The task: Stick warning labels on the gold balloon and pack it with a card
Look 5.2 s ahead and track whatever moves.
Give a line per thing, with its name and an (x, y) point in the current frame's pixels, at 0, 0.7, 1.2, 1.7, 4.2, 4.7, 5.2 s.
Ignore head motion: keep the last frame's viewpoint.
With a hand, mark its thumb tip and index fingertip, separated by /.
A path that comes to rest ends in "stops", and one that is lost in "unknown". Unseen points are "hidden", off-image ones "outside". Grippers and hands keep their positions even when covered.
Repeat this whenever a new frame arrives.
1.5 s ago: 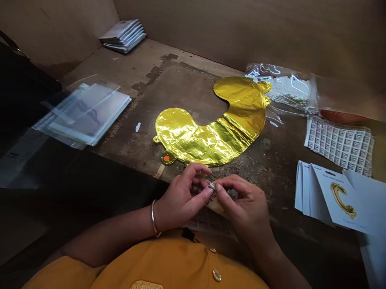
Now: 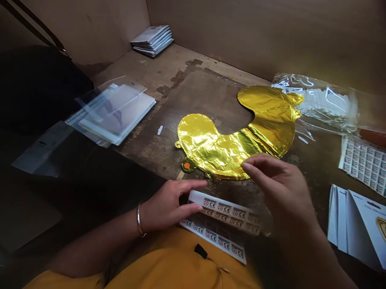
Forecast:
sheet of warning labels: (224, 214) (211, 202) (212, 202) (211, 201) hidden hidden hidden
small warning label: (243, 166) (198, 156) (195, 159) (194, 159) hidden hidden hidden
left hand: (202, 206)/(207, 186) (182, 188)/(181, 190) (181, 188)/(182, 191) (181, 188)/(181, 191) (229, 136)/(224, 139) (238, 148)/(244, 148) (253, 141)/(259, 145)
right hand: (240, 169)/(239, 172) (200, 153)/(201, 158) (197, 156)/(198, 161) (196, 157)/(197, 160) unknown

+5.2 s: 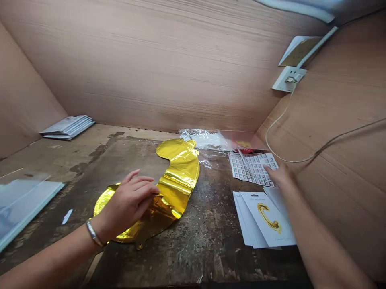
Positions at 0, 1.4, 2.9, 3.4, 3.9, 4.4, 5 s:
gold foil letter C balloon: (172, 193) (171, 195) (168, 197) (158, 201) (163, 199) stops
left hand: (148, 195)/(156, 196) (132, 203)/(133, 185) (103, 288)/(119, 275) (106, 280)/(102, 279) (99, 284)/outside (110, 273)/(102, 273) (104, 273)/(101, 280)

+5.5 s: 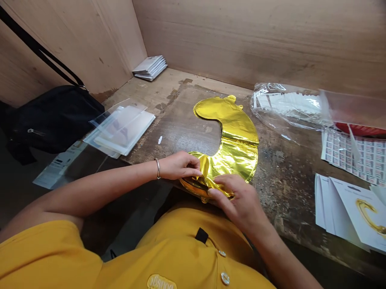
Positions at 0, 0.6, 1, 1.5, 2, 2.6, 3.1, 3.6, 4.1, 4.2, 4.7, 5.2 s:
gold foil letter C balloon: (235, 154) (236, 153) (239, 148) (267, 157) (248, 192) (231, 159) (228, 160) (219, 160) (222, 146) (222, 142) (226, 149) (227, 154)
left hand: (202, 175)/(195, 176) (203, 173)/(193, 172) (189, 130)/(192, 129) (219, 126)/(226, 120) (225, 190)/(234, 186) (211, 184)/(219, 178) unknown
right hand: (215, 187)/(215, 183) (214, 184)/(216, 186) (247, 146)/(247, 156) (264, 214)/(254, 197) (275, 268)/(254, 248) (217, 129)/(217, 131) (209, 131)/(207, 132) (211, 146)/(209, 135) (214, 167)/(213, 152) (213, 169)/(214, 152) (220, 190)/(221, 165) (246, 196)/(248, 177)

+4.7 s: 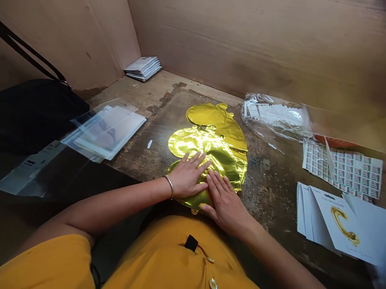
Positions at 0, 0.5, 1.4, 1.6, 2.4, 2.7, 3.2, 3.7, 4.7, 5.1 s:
gold foil letter C balloon: (217, 157) (217, 162) (212, 153) (213, 153) (217, 164) (212, 168) (212, 159) (212, 159) (214, 159) (213, 154)
left hand: (209, 185)/(211, 162) (208, 186)/(211, 162) (185, 143)/(181, 132) (184, 140)/(181, 137) (215, 208)/(208, 210) (213, 222)/(213, 205) (200, 171)/(194, 148) (198, 165)/(200, 164) (209, 157)/(213, 141) (203, 164)/(210, 154)
right hand: (209, 199)/(211, 172) (234, 205)/(237, 185) (214, 176)/(210, 172) (214, 176)/(210, 172) (232, 211)/(229, 191) (230, 202)/(217, 190) (226, 168)/(232, 178) (225, 167)/(232, 175) (208, 181)/(210, 160) (209, 181)/(212, 159)

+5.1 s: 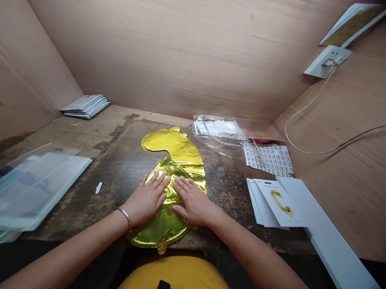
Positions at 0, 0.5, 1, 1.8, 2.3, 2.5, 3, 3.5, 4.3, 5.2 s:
gold foil letter C balloon: (171, 178) (172, 180) (176, 185) (174, 204) (176, 197) (177, 196) (178, 196) (183, 211) (185, 202) (189, 202)
left hand: (163, 192)/(169, 178) (164, 194)/(169, 180) (165, 195)/(168, 178) (160, 219)/(160, 221) (162, 202)/(160, 202) (163, 201)/(161, 201) (161, 216)/(172, 209) (182, 235)/(181, 224) (172, 204)/(170, 202) (175, 190)/(179, 187)
right hand: (172, 208)/(171, 183) (186, 204)/(174, 194) (192, 198)/(186, 192) (183, 240)/(176, 220) (185, 203)/(190, 210) (185, 203)/(190, 208) (186, 202)/(190, 208) (192, 219)/(183, 216) (194, 205)/(200, 213) (215, 208)/(205, 198)

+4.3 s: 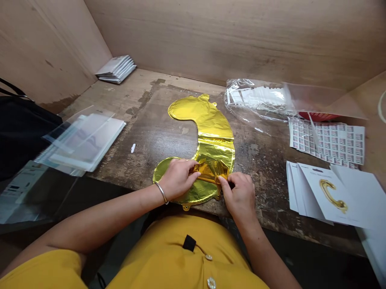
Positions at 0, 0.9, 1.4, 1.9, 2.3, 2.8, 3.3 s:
gold foil letter C balloon: (212, 173) (217, 173) (239, 175) (263, 178) (202, 178) hidden hidden
white folded card with gold C: (332, 195) (332, 195) (342, 197) (206, 166) (195, 166) (205, 180) (202, 179)
left hand: (199, 173)/(197, 170) (204, 159)/(208, 157) (327, 185)/(332, 184) (195, 147)/(199, 146) (182, 152)/(186, 154) (190, 187)/(200, 169) (195, 159)/(197, 145)
right hand: (222, 177)/(226, 186) (248, 184)/(236, 172) unknown

